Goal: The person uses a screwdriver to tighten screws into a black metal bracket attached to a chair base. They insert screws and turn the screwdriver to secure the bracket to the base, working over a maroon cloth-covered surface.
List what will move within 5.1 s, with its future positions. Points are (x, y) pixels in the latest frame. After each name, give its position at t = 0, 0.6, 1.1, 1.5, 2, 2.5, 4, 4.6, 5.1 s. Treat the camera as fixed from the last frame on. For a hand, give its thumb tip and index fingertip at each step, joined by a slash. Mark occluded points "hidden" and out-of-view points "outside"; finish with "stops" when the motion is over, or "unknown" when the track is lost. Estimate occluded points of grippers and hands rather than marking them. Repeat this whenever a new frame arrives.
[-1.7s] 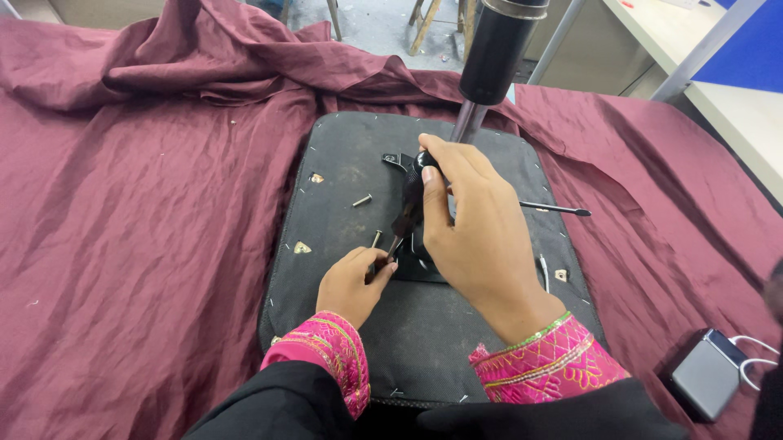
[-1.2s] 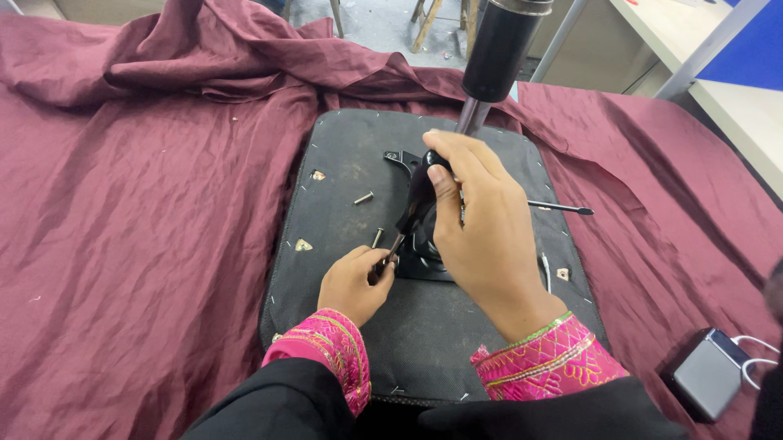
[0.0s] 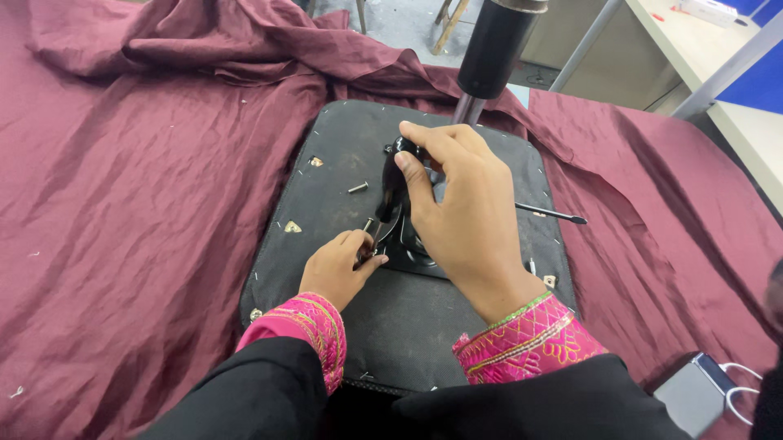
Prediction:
black-handled screwdriver: (390, 199) (375, 187) (374, 191) (366, 197) (363, 199) (363, 197) (372, 193) stops
left hand: (385, 258)/(368, 249) (376, 252)/(365, 247) (372, 250)/(368, 242) stops
right hand: (399, 155)/(403, 120) (385, 157)/(386, 128) (385, 168)/(394, 131) (372, 166)/(382, 137) (373, 174)/(384, 141) (376, 161)/(390, 134) (392, 164)/(405, 130) (377, 165)/(392, 136) (381, 159)/(391, 130)

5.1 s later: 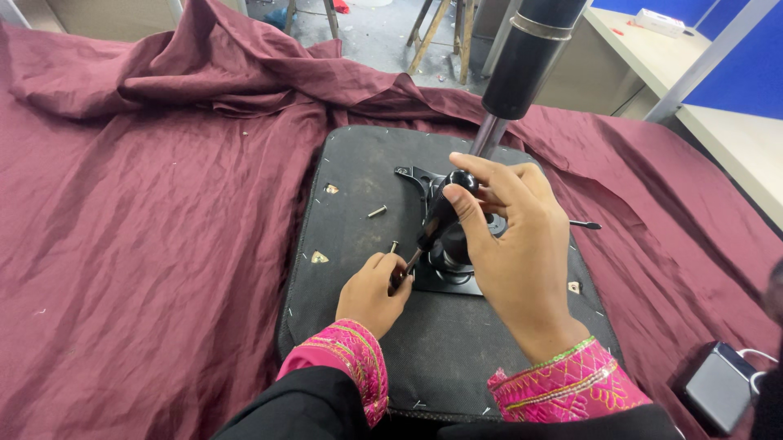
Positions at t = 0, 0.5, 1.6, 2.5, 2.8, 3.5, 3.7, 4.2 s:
right hand: (451, 189)/(457, 160) (463, 183)/(459, 152) (451, 183)/(460, 162) (473, 176)/(476, 158) (460, 179)/(478, 166) (469, 194)/(476, 153) (461, 193)/(472, 162) (455, 196)/(456, 165)

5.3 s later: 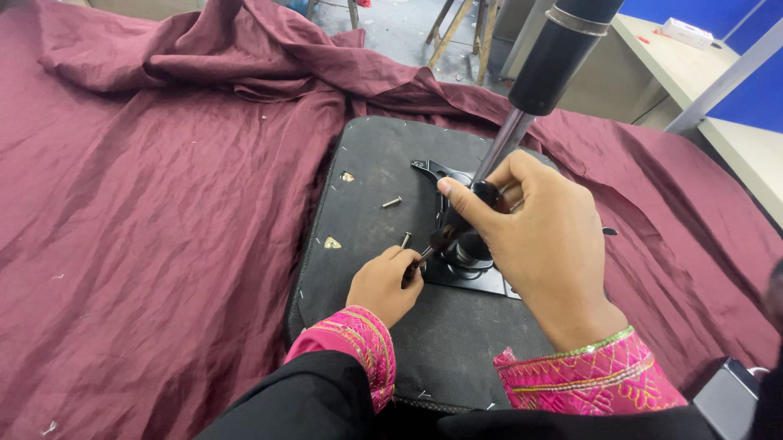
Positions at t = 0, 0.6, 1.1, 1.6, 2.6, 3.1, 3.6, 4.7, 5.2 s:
black-handled screwdriver: (453, 227) (460, 232) (464, 232) (468, 233) (464, 233) (462, 233) (452, 230) (465, 233) (457, 232)
right hand: (443, 184)/(494, 202) (470, 177)/(477, 175) (490, 191)/(484, 190) (483, 190)/(510, 223) (490, 203)/(503, 204) (480, 179)/(499, 231) (475, 193)/(461, 188) (476, 196)/(499, 215) (482, 208)/(481, 185)

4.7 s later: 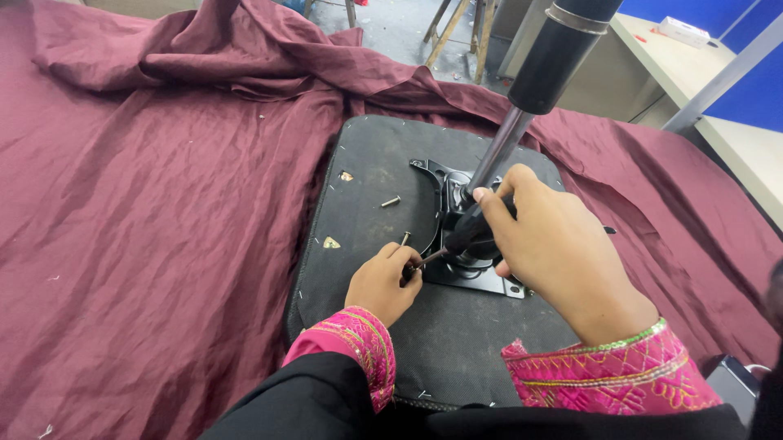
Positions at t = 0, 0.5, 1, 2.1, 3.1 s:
black-handled screwdriver: (465, 231) (457, 231) (451, 232) (453, 222) (450, 217)
right hand: (476, 194)/(500, 213) (482, 206)/(480, 183) (469, 217)/(481, 215) (470, 211)/(473, 200) (470, 183)/(475, 186)

